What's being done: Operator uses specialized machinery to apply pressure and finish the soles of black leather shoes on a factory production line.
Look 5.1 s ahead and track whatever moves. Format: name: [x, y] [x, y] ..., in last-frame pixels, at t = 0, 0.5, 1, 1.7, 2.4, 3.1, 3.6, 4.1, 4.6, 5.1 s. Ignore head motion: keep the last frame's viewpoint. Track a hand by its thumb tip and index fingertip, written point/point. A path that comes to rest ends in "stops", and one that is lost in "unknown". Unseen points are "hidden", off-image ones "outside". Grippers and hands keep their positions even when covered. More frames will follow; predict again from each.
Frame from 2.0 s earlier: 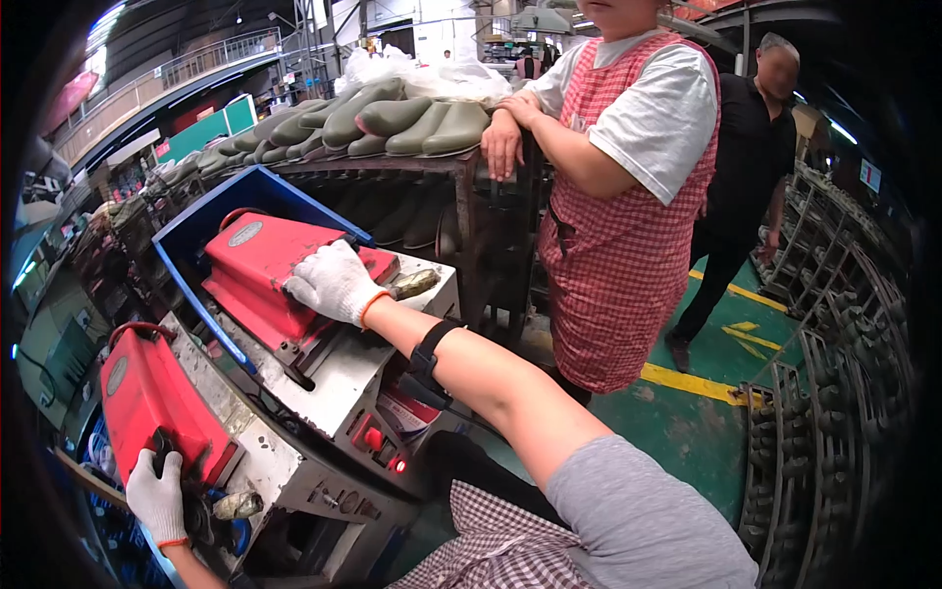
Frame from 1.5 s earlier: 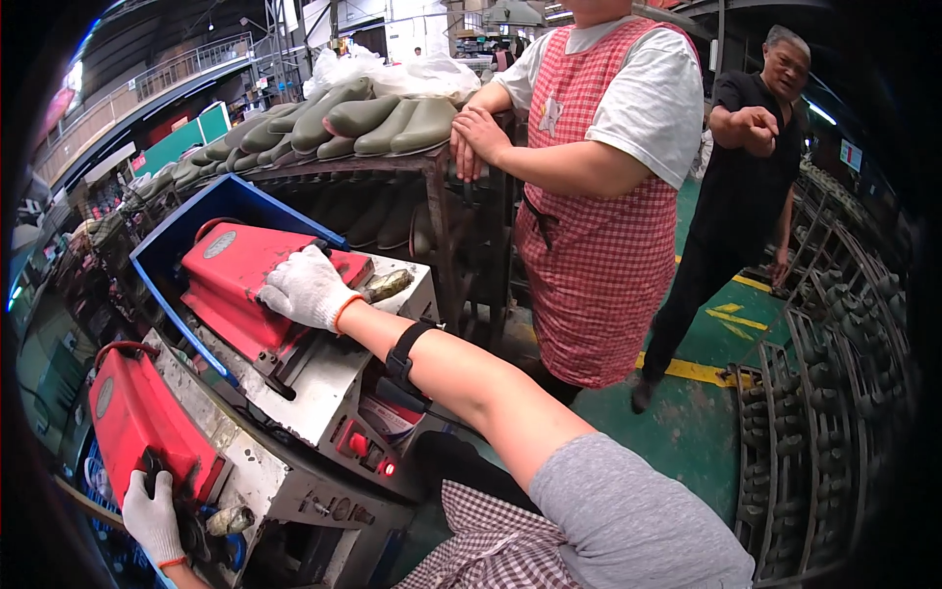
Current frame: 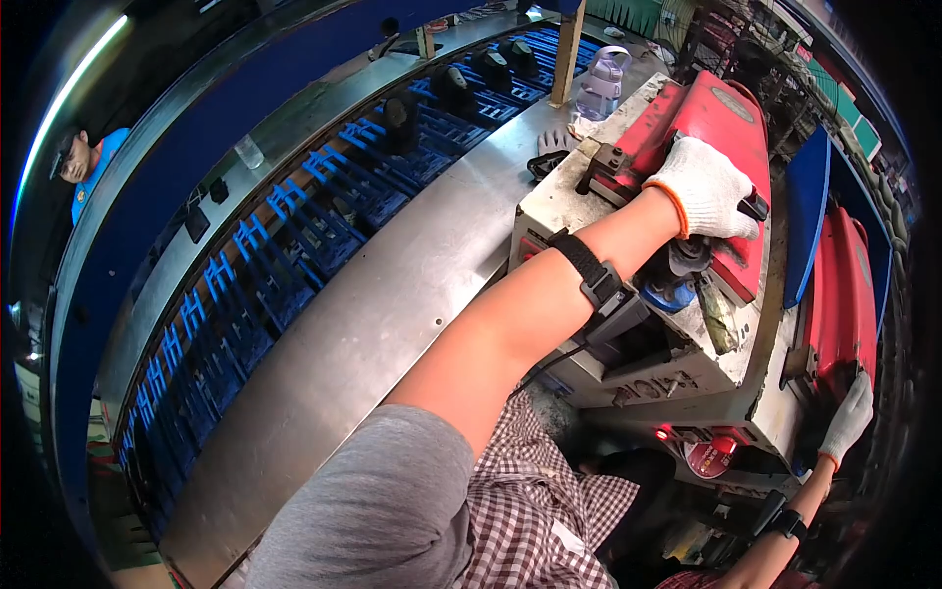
red press lid with black handle: [712, 150] [713, 149] [714, 150] [715, 150] [715, 149] [722, 143] [717, 156] [717, 168] [813, 114] [773, 81]
metal locking lever with taped handle: [704, 290] [704, 290] [704, 290] [704, 290] [704, 290] [704, 290] [685, 295] [662, 268] stops
black leather shoe on green last: hidden hidden hidden hidden hidden hidden hidden hidden [707, 162] [725, 186]
left hand: [747, 233]/[733, 201] [747, 234]/[733, 203] [748, 234]/[733, 202] [747, 234]/[733, 202] [749, 234]/[735, 202] [753, 231]/[735, 205] [748, 238]/[731, 212] [774, 187]/[756, 162] [809, 80]/[818, 29] [566, 135]/[581, 128]
right hand: [861, 380]/[865, 370] [862, 381]/[865, 373] [861, 381]/[865, 374] [861, 381]/[865, 372] [861, 382]/[865, 372] [869, 379]/[874, 374] [683, 331]/[683, 288] [606, 325]/[598, 281] [674, 171]/[716, 146] [787, 210]/[753, 186]

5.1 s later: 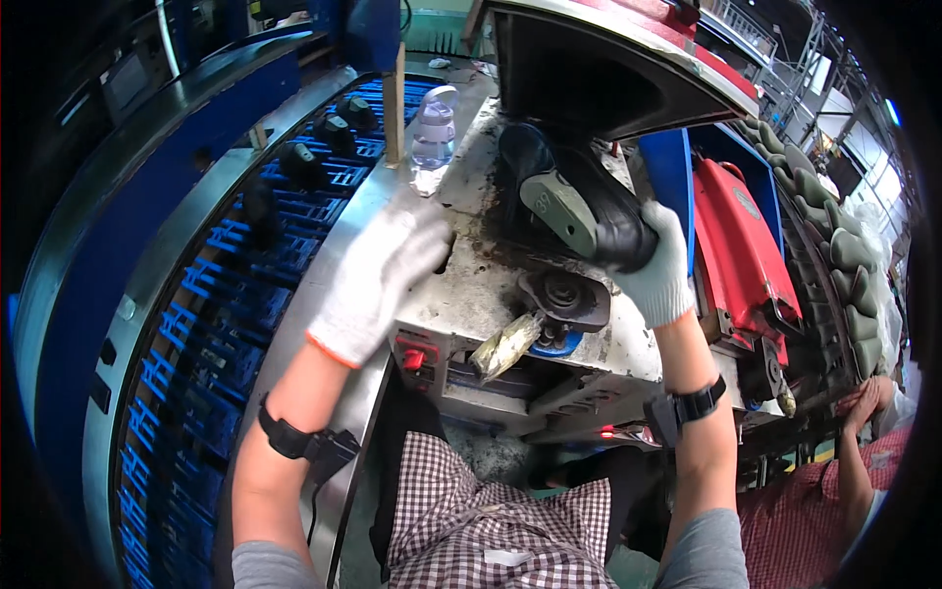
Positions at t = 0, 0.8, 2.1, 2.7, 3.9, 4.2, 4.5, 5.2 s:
black leather shoe on green last: [577, 203] [231, 294] [226, 278] stops
black leather shoe on green last: hidden hidden hidden hidden [150, 412] [172, 421] [219, 384] [583, 236]
left hand: [397, 218]/[415, 196] [236, 289]/[235, 289] [378, 385]/[359, 352] [372, 380]/[360, 352] [142, 387]/[156, 448] [155, 412]/[161, 407] [202, 431]/[222, 389] [495, 261]/[465, 210]
right hand: [651, 200]/[608, 188] [641, 298]/[638, 266] [617, 304]/[613, 272] [614, 307]/[613, 274] [633, 300]/[639, 272] [631, 297]/[637, 272] [641, 307]/[639, 269] [629, 222]/[586, 190]

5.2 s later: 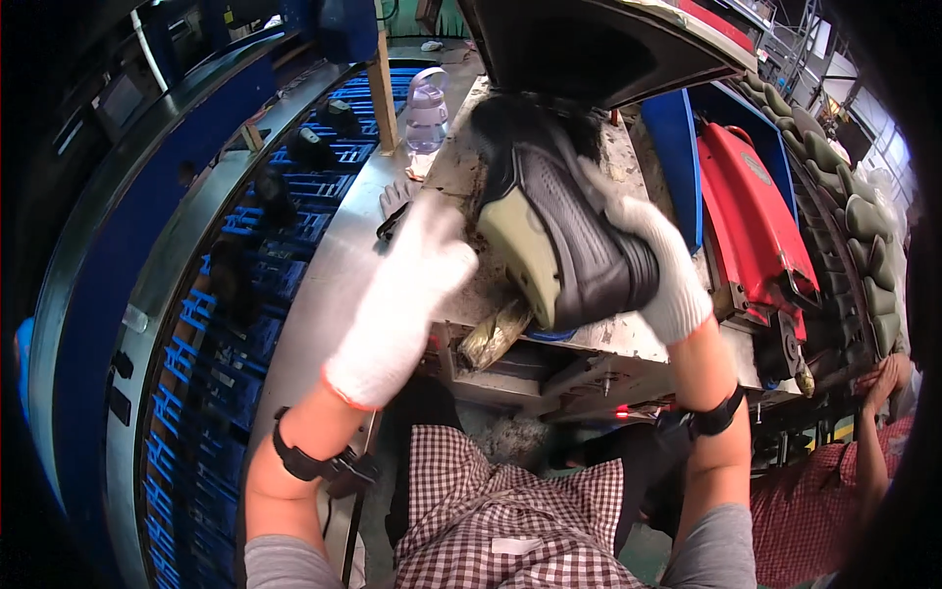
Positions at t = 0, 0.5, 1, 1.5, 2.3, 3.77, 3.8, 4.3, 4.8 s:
red press lid with black handle: [603, 41] [617, 48] [575, 56] [540, 144] [553, 149] stops
red press lid with black handle: [751, 214] [751, 214] [751, 214] [751, 214] [751, 214] [803, 139] stops
metal locking lever with taped handle: [508, 324] [508, 324] [508, 324] [521, 309] [591, 313] stops
black leather shoe on green last: [559, 218] [556, 148] [558, 149] hidden hidden hidden hidden hidden hidden
black leather shoe on green last: hidden hidden hidden hidden hidden [780, 260] [792, 270] [680, 355] [380, 394]
left hand: [461, 254]/[437, 199] outside outside [591, 222]/[564, 209] [685, 232]/[703, 194] [809, 156]/[842, 115] [806, 167]/[839, 124] [617, 251]/[607, 211] [379, 435]/[397, 371]
right hand: [613, 198]/[568, 165] [516, 155]/[549, 132] [626, 253]/[603, 271] [506, 337]/[442, 316] [807, 346]/[811, 337] [790, 243]/[779, 223] [802, 254]/[787, 227] [713, 388]/[662, 362] [452, 414]/[433, 361]

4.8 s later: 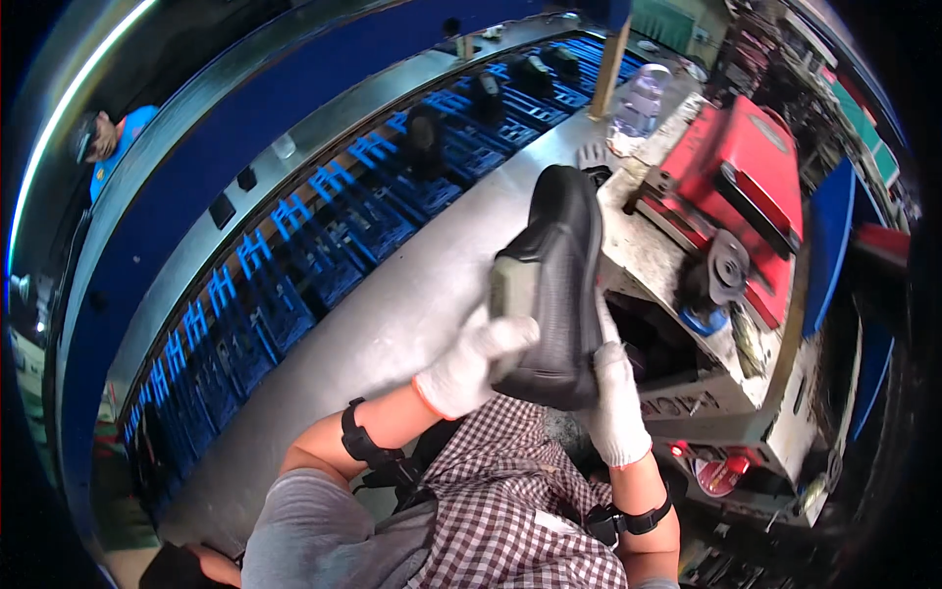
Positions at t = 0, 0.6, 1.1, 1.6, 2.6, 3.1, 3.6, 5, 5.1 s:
metal locking lever with taped handle: [734, 306] [729, 305] [709, 285] [704, 277] [737, 290] stops
black leather shoe on green last: [552, 287] [354, 161] hidden hidden [365, 174] stops
left hand: [532, 322]/[556, 284] [361, 172]/[345, 161] [481, 265]/[473, 221] [479, 307]/[478, 253] [507, 319]/[498, 267] [313, 298]/[275, 282] [313, 299]/[281, 285] [313, 303]/[305, 294] [313, 304]/[306, 293]
right hand: [597, 340]/[588, 294] [707, 377]/[713, 347] [701, 315]/[726, 295] [691, 299]/[714, 290] [739, 311]/[748, 286] [753, 304]/[760, 280] stops

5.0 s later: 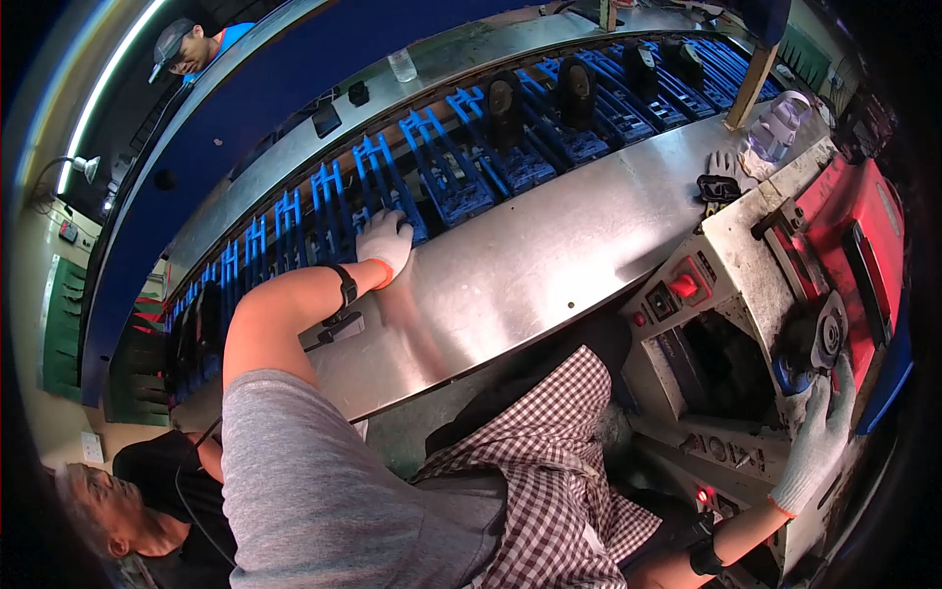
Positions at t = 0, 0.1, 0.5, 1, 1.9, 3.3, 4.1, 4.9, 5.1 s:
red press lid with black handle: [854, 243] [854, 243] [854, 243] [854, 243] [854, 243] [854, 243] [854, 243] [867, 257] [862, 258]
metal locking lever with taped handle: [824, 365] [824, 365] [823, 364] [826, 362] [828, 381] [830, 388] [830, 388] [830, 388] [820, 382]
black leather shoe on green last: hidden hidden [278, 170] [342, 189] [470, 191] hidden hidden hidden hidden
left hand: [406, 225]/[400, 214] [405, 226]/[400, 214] [403, 225]/[400, 212] [382, 205]/[363, 198] [441, 225]/[461, 196] unknown
right hand: [828, 381]/[842, 359] [828, 380]/[842, 360] [828, 381]/[842, 360] [830, 381]/[841, 360] [833, 403]/[852, 376] unknown

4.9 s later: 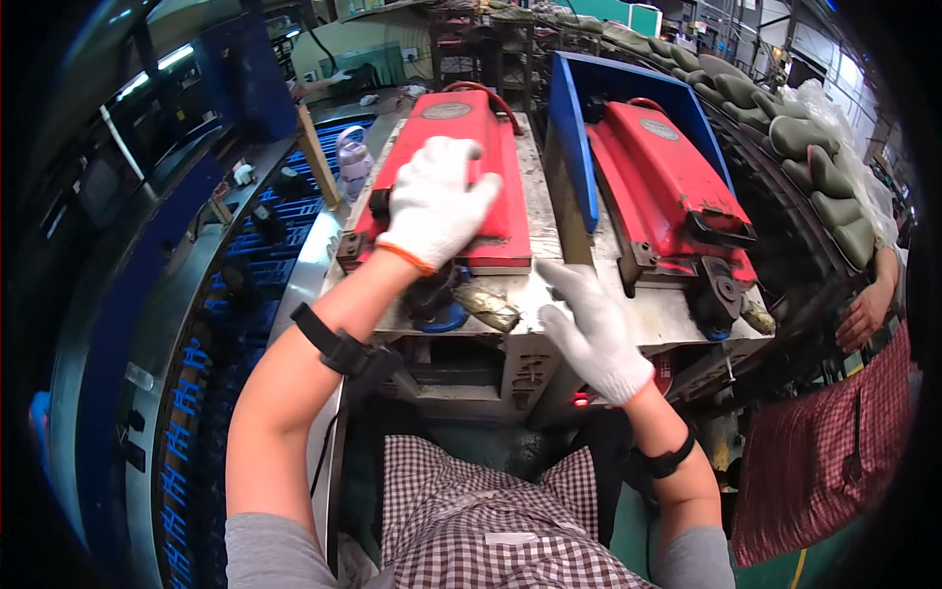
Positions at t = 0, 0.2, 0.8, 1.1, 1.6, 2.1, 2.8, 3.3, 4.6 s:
red press lid with black handle: [453, 162] [453, 167] [447, 156] [448, 134] [452, 47] [419, 55] stops
metal locking lever with taped handle: [461, 296] [454, 300] [399, 299] [394, 306] stops
black leather shoe on green last: hidden hidden hidden [418, 210] [442, 167] [412, 221] [249, 394] [188, 379] [191, 373]
left hand: [486, 179]/[471, 154] [464, 217]/[447, 205] [469, 205]/[455, 190] [443, 105]/[437, 83] [386, 48]/outside [288, 254]/[300, 227] [248, 399]/[276, 367] [200, 372]/[185, 374] [300, 448]/[278, 424]
right hand: [544, 310]/[546, 265] [478, 293]/[460, 259] [375, 337]/[391, 283] [445, 298]/[426, 275] [415, 203]/[444, 155] [498, 216]/[465, 193] [339, 400]/[334, 344] [536, 300]/[520, 276] [521, 298]/[516, 274]

